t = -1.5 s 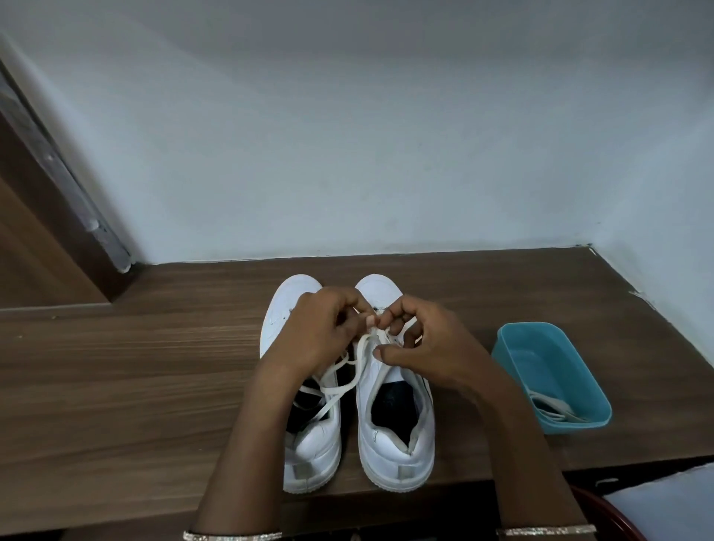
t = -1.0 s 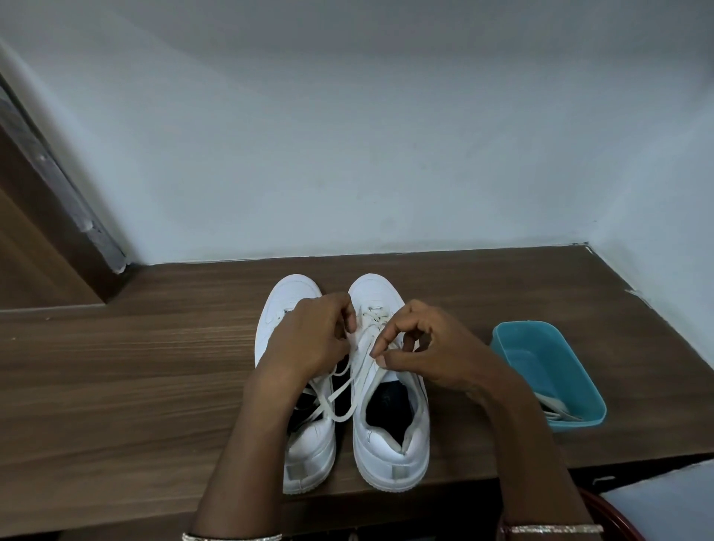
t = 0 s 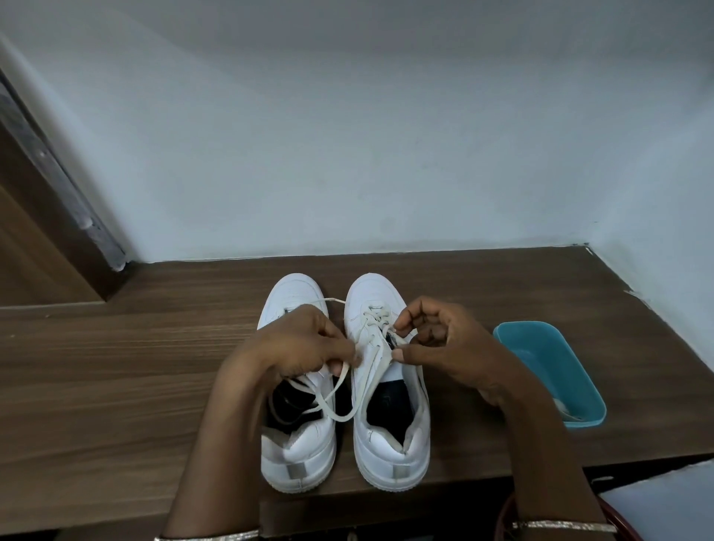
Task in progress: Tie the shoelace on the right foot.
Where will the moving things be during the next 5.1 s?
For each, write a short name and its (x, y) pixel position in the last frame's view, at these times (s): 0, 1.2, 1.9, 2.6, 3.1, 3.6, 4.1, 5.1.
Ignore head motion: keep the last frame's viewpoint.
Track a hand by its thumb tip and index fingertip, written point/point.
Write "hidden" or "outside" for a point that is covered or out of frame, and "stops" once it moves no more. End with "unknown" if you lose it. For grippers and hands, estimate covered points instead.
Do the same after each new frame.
white shoelace: (374, 329) (359, 314) (377, 319) (377, 311) (377, 318) (377, 321) (387, 327) (401, 332)
left hand: (361, 353)/(353, 367) (316, 274)/(327, 279) (294, 297)/(294, 287) (351, 281)/(359, 297) (390, 285)/(395, 283) (370, 305)/(374, 313) (384, 325)/(384, 316) (397, 324)/(390, 318)
right hand: (393, 357)/(397, 329) (372, 311)/(363, 328) (487, 267)/(464, 271) (406, 295)/(407, 311) (388, 314)/(396, 311) (386, 329)/(399, 309) (408, 350)/(406, 340) (414, 328)/(410, 329)

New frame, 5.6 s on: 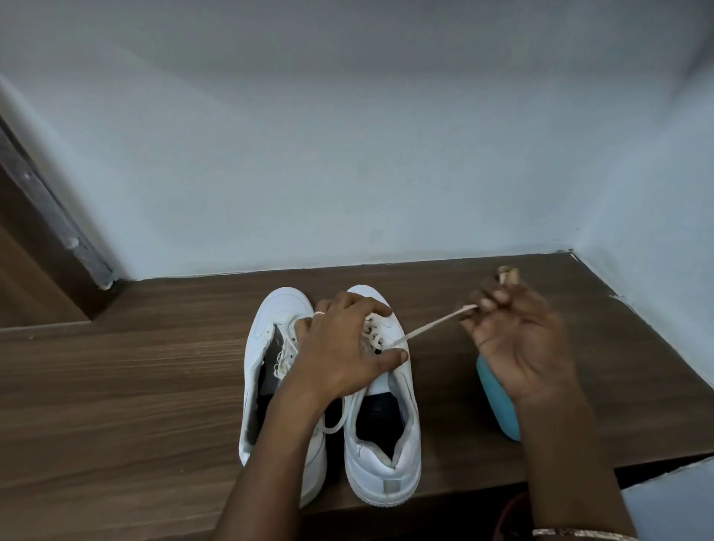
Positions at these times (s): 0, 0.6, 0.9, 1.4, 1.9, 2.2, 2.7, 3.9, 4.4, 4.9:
white sneaker: (379, 392) (380, 392) (379, 392) (380, 392) (379, 392) (380, 393) (381, 393) (377, 376) (372, 369) (371, 370)
white shoelace: (415, 332) (377, 338) (421, 327) (383, 342) (423, 320) (442, 326) (388, 346) (393, 328) (390, 326) (382, 324)
left hand: (408, 348)/(392, 310) (403, 367)/(353, 292) (403, 367)/(354, 291) (403, 369)/(355, 295) (400, 366)/(351, 294) (400, 366)/(353, 299) (403, 368)/(365, 301) (384, 367)/(366, 311) (367, 348)/(352, 350) (378, 359)/(363, 367)
right hand: (501, 274)/(501, 278) (399, 339)/(400, 346) (490, 285)/(481, 299) (392, 341)/(401, 344) (454, 295)/(442, 308) (514, 281)/(510, 292) (388, 352)/(389, 349) (403, 318)/(395, 332) stops

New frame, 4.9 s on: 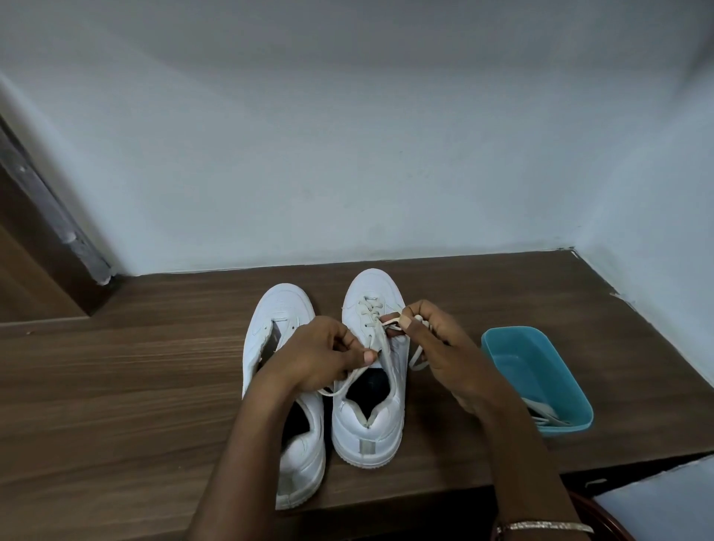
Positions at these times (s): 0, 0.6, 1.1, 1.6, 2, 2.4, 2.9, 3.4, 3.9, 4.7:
white shoelace: (382, 320) (373, 321) (391, 329) (374, 321) (372, 322) (366, 325) (366, 324) (365, 324) (348, 334) (343, 333)
left hand: (378, 355)/(363, 364) (333, 330)/(344, 343) (368, 330)/(363, 329) (387, 356)/(354, 351) (368, 355)/(356, 350) (354, 354)/(353, 346) (353, 353)/(353, 349) (353, 348)/(356, 351) (275, 274)/(282, 282) (262, 263)/(268, 286)
right hand: (404, 314)/(396, 326) (403, 320)/(401, 332) (439, 328)/(426, 294) (402, 304)/(410, 306) (383, 327)/(389, 320) (373, 339)/(376, 334) (365, 342)/(369, 339) (362, 351)/(374, 338) (374, 347)/(394, 305) (377, 348)/(389, 326)

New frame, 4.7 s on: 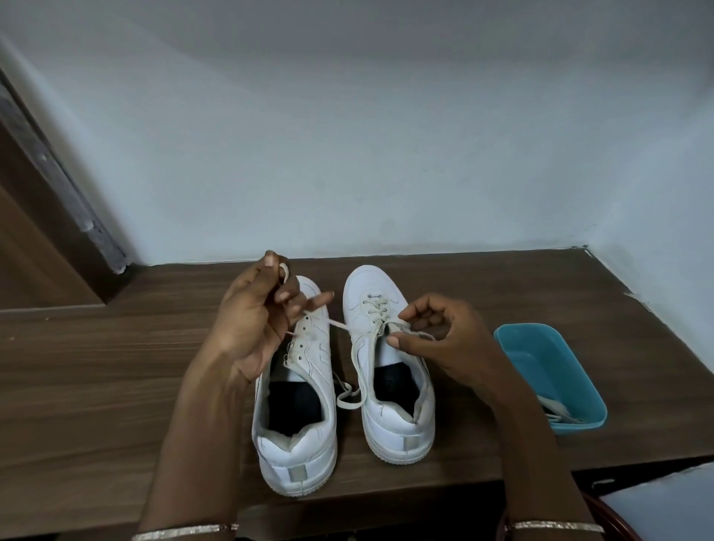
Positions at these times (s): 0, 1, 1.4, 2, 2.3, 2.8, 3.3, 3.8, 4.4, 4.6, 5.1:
white shoelace: (357, 325) (356, 332) (374, 320) (377, 317) (376, 316) (376, 319) (378, 321) (375, 320) (375, 324) (375, 323) (358, 312)
left hand: (278, 253)/(284, 276) (294, 250)/(281, 282) (356, 343)/(354, 337) (376, 334)/(367, 337) (374, 334)/(362, 340) (365, 339)/(363, 331) (364, 340)/(359, 338) (372, 350)/(366, 366) (367, 345)/(365, 350) (377, 367)/(366, 351) (332, 256)/(352, 275)
right hand: (390, 340)/(402, 319) (392, 337)/(408, 304) (393, 338)/(394, 317) (393, 320)/(388, 316) (393, 319)/(388, 321) (382, 345)/(389, 320) (401, 346)/(392, 322) (389, 342)/(389, 329) (387, 336)/(389, 326) (388, 335)/(389, 326) (386, 322)/(389, 317)

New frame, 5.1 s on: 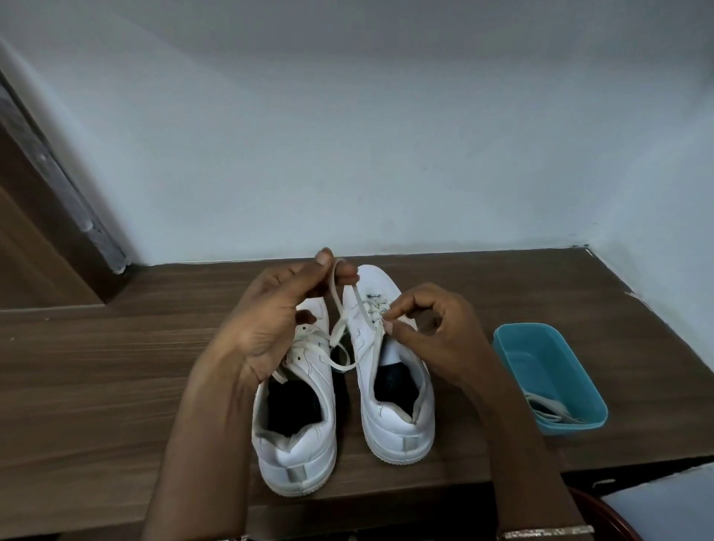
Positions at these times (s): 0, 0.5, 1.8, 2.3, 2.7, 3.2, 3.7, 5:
white shoelace: (357, 312) (334, 299) (376, 313) (380, 319) (386, 313) (395, 306) (391, 324) (383, 320)
left hand: (332, 256)/(352, 274) (346, 269)/(360, 269) (296, 271)/(286, 277) (387, 283)/(389, 312) (382, 299)/(382, 304) (384, 298)/(391, 318) (390, 317)/(392, 318) (405, 320)/(393, 316)
right hand: (386, 322)/(388, 317) (323, 314)/(330, 313) (420, 308)/(419, 292) (386, 308)/(385, 294) (405, 303)/(399, 289) (394, 305)/(395, 278) (393, 339)/(402, 332) (415, 318)/(409, 328)

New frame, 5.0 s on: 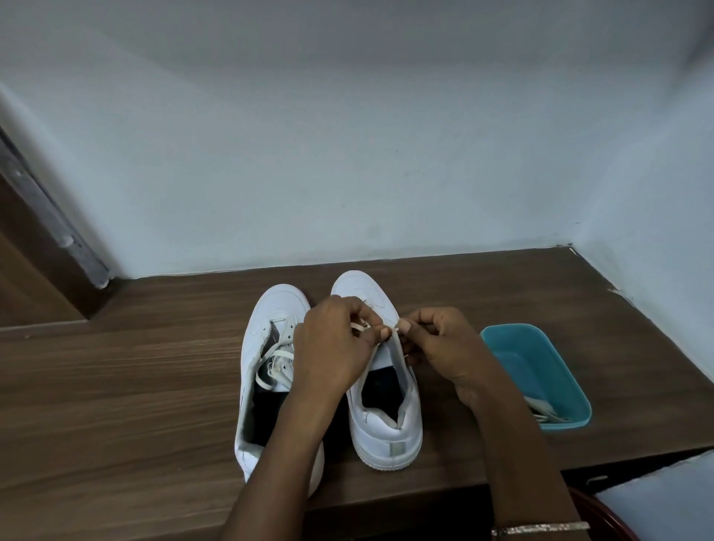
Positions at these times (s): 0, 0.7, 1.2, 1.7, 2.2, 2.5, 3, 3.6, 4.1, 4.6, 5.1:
white shoelace: (368, 327) (408, 334) (421, 314) (393, 336) (395, 327) (372, 326) (365, 327) (362, 327) (366, 320) (369, 316) (378, 323)
left hand: (389, 326)/(378, 322) (413, 347)/(386, 307) (407, 346)/(372, 292) (406, 346)/(371, 290) (406, 356)/(374, 298) (375, 369)/(350, 356) (338, 326)/(338, 346) (341, 300)/(343, 336) (358, 279)/(352, 327) (357, 276)/(351, 320) (357, 282)/(372, 306)
right hand: (401, 323)/(394, 333) (432, 299)/(431, 303) (480, 279)/(470, 292) (391, 329)/(395, 326) (411, 317)/(408, 327) (405, 321)/(405, 332) (405, 336)/(412, 349) (402, 335)/(414, 351) (388, 299)/(381, 326) (400, 283)/(384, 298) (377, 326)/(361, 327)

